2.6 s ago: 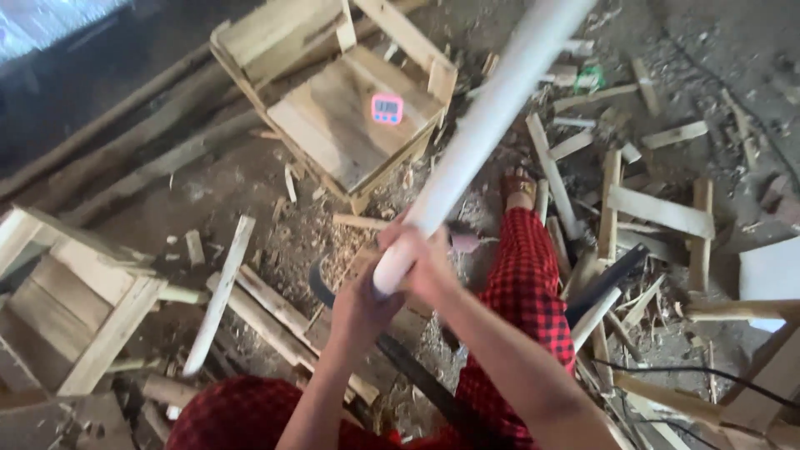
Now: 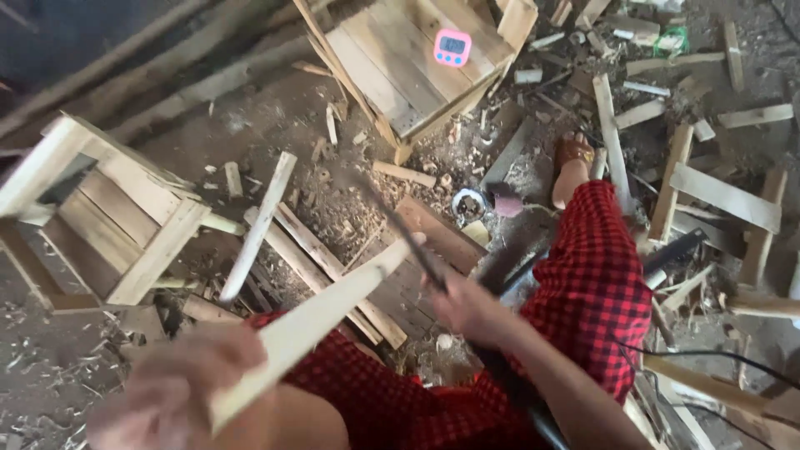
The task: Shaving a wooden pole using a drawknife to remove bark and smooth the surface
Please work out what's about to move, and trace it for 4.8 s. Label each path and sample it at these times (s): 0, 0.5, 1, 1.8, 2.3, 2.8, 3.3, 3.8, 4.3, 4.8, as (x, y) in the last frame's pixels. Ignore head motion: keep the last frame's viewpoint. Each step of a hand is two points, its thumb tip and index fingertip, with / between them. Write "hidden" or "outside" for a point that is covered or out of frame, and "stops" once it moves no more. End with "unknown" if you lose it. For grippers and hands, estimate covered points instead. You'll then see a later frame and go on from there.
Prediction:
pale wooden pole: (319, 319) (304, 321) (296, 305) (302, 313) (315, 316) (344, 359) (321, 319) (303, 292) (292, 284) (292, 282)
dark curved long-handled knife: (440, 285) (411, 328) (375, 362) (429, 312) (431, 320) (421, 341) (397, 352) (371, 349) (405, 317) (432, 288)
left hand: (161, 407)/(165, 380) (176, 392)/(37, 343) outside/(78, 426) (125, 423)/(78, 349) (165, 349)/(92, 338) (195, 390)/(115, 349) (181, 355)/(154, 321) (140, 338)/(99, 299) (139, 293)/(80, 275) (145, 337)/(109, 284)
right hand: (425, 289)/(422, 278) (424, 360)/(411, 335) (414, 378)/(402, 379) (424, 327)/(416, 314) (441, 346)/(433, 323) (433, 363)/(418, 348) (435, 378)/(429, 374) (431, 377)/(423, 367) (436, 346)/(418, 325) (439, 319)/(433, 282)

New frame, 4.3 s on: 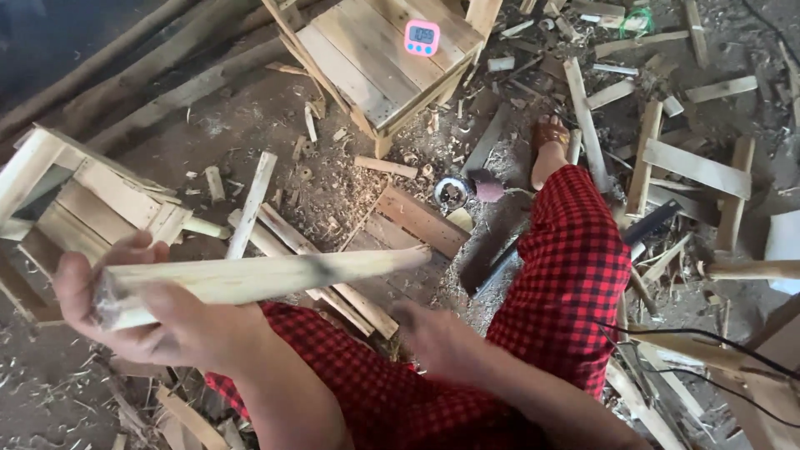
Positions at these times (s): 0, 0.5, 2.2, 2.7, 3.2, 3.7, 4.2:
pale wooden pole: (269, 276) (267, 272) (252, 268) (251, 274) (264, 274) (417, 325) hidden
dark curved long-handled knife: (388, 312) (412, 282) (424, 260) (423, 270) (395, 284) (461, 309) (423, 248)
left hand: (119, 290)/(60, 270) (125, 325)/(89, 277) (105, 341)/(123, 269) (108, 346)/(115, 259) (128, 333)/(123, 248) (432, 396)/(440, 367) (483, 289)/(478, 277)
right hand: (420, 339)/(401, 319) (421, 311)/(413, 277) (429, 287)/(424, 258) (421, 299)/(423, 295) (408, 308)/(397, 274) (430, 280)/(435, 246) (406, 159)/(413, 124)

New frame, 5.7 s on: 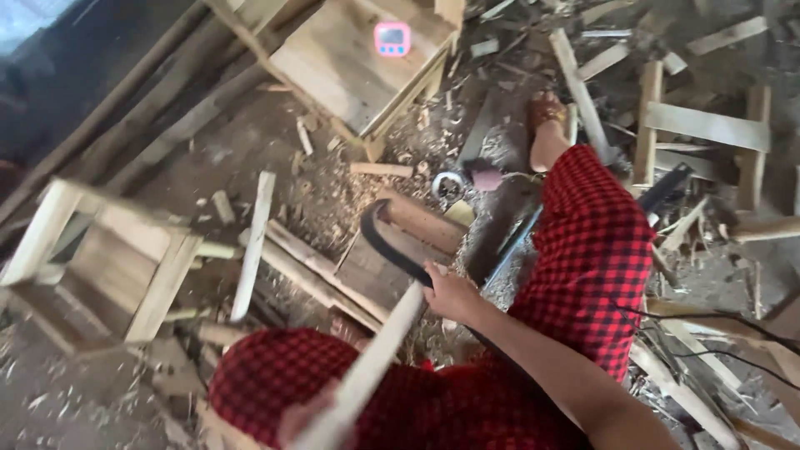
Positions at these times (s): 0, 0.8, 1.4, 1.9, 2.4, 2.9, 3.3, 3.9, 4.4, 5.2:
pale wooden pole: (372, 363) (241, 279) (202, 303) (198, 265) (192, 255) (177, 262) (179, 264) (167, 278) (172, 274) (165, 260)
dark curved long-handled knife: (422, 276) (305, 323) (310, 308) (310, 303) (346, 283) (392, 255) (342, 299) (317, 307) (347, 288) (368, 260)
left hand: (335, 419)/(294, 414) (142, 333)/(129, 306) (56, 403)/(81, 331) (26, 339)/(69, 270) (39, 291)/(63, 257) (39, 298)/(54, 272) (40, 308)/(64, 258) (32, 360)/(33, 271) (32, 337)/outside (39, 297)/(64, 264)
right hand: (426, 292)/(428, 264) (355, 343)/(342, 331) (345, 313)/(342, 325) (353, 314)/(346, 291) (372, 303)/(355, 280) (398, 271)/(402, 273) (365, 312)/(356, 298) (346, 324)/(338, 315) (375, 302)/(335, 287) (354, 269)/(377, 284)

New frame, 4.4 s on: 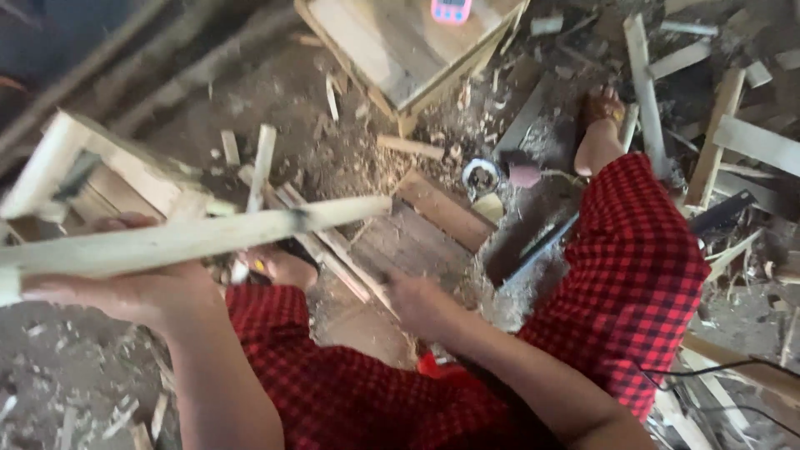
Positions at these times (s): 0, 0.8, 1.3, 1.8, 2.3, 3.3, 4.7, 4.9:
pale wooden pole: (198, 239) (192, 226) (205, 233) (200, 249) (190, 255) (185, 264) (197, 282) (194, 278)
dark curved long-handled knife: (381, 275) (407, 247) (337, 311) (398, 269) (430, 245) (429, 244) (256, 370) (369, 300)
left hand: (40, 305)/(9, 223) (49, 264)/(80, 217) (34, 305)/(27, 226) (46, 320)/(43, 241) (55, 314)/(118, 253) (151, 251)/(130, 245) (27, 379)/outside (29, 360)/outside
right hand: (405, 289)/(365, 267) (388, 251)/(408, 268) (371, 329)/(362, 313) (401, 278)/(383, 253) (434, 263)/(439, 258) (434, 264)/(441, 255) (328, 393)/(324, 376) (355, 316)/(352, 285)

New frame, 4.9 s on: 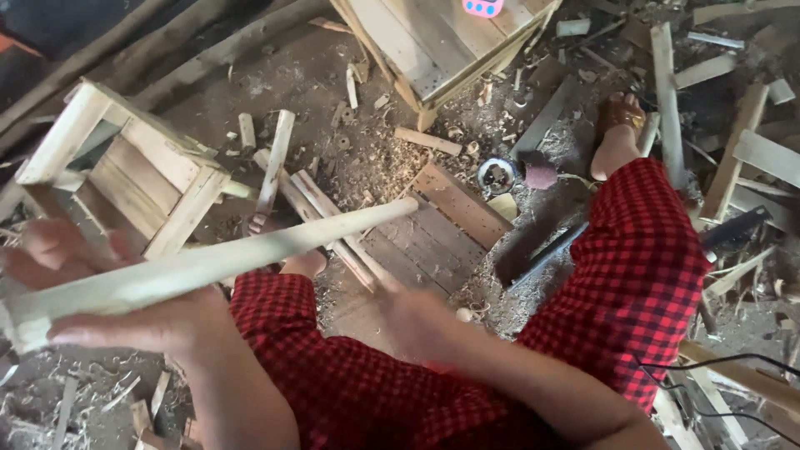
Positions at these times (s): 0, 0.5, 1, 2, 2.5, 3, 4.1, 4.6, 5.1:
pale wooden pole: (215, 261) (207, 262) (203, 263) (223, 249) (221, 249) (234, 256) (224, 251) (240, 250) (229, 250)
dark curved long-handled knife: (379, 294) (437, 249) (437, 249) (413, 259) (347, 305) (397, 273) (438, 257) (319, 315) (439, 256)
left hand: (58, 331)/outside (69, 313)/(50, 233) (62, 324)/(81, 245) (53, 325)/(86, 259) (57, 320)/(77, 253) (60, 337)/(117, 279) (71, 338)/(85, 244) (93, 337)/(91, 244) (75, 330)/(47, 234)
right hand: (366, 308)/(361, 279) (442, 268)/(447, 259) (441, 268)/(448, 258) (432, 267)/(419, 267) (379, 316)/(341, 276) (411, 288)/(404, 281) (423, 279)/(443, 273) (369, 340)/(351, 310) (442, 272)/(448, 267)

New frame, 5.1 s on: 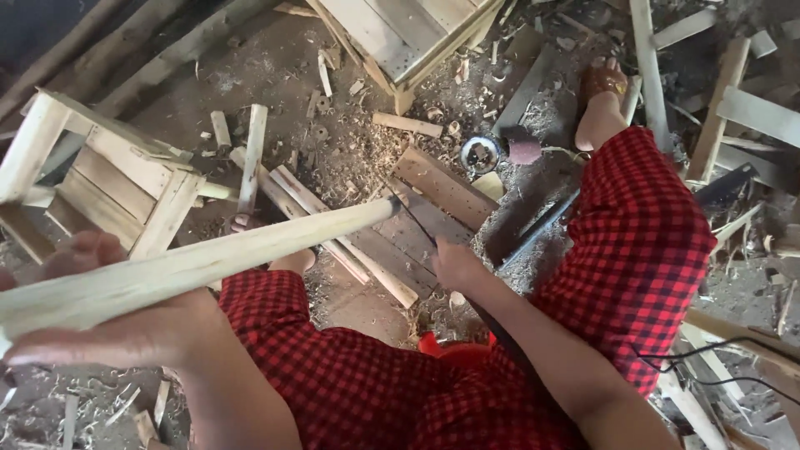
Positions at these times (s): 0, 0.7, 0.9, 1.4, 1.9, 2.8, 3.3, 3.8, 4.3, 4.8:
pale wooden pole: (200, 262) (193, 283) (195, 277) (197, 279) (199, 277) (197, 275) (191, 279) (183, 286) (177, 294) (185, 279)
dark curved long-handled knife: (432, 243) (420, 244) (420, 243) (419, 242) (419, 242) (418, 241) (418, 241) (411, 248) (346, 312) (325, 322)
left hand: (30, 369)/outside (24, 416)/(23, 326) (8, 417)/(18, 306) (78, 313)/outside (82, 299)/(2, 301) (22, 392)/(40, 293) (29, 382)/(57, 285) (26, 385)/(54, 285) (38, 391)/outside (40, 358)/outside
right hand: (437, 258)/(443, 252) (426, 258)/(429, 260) (425, 258)/(428, 258) (426, 259)/(429, 258) (426, 259)/(430, 258) (425, 258)/(429, 258) (428, 256)/(429, 254) (422, 263)/(421, 269) (389, 329)/(408, 326) (376, 338)/(350, 314)

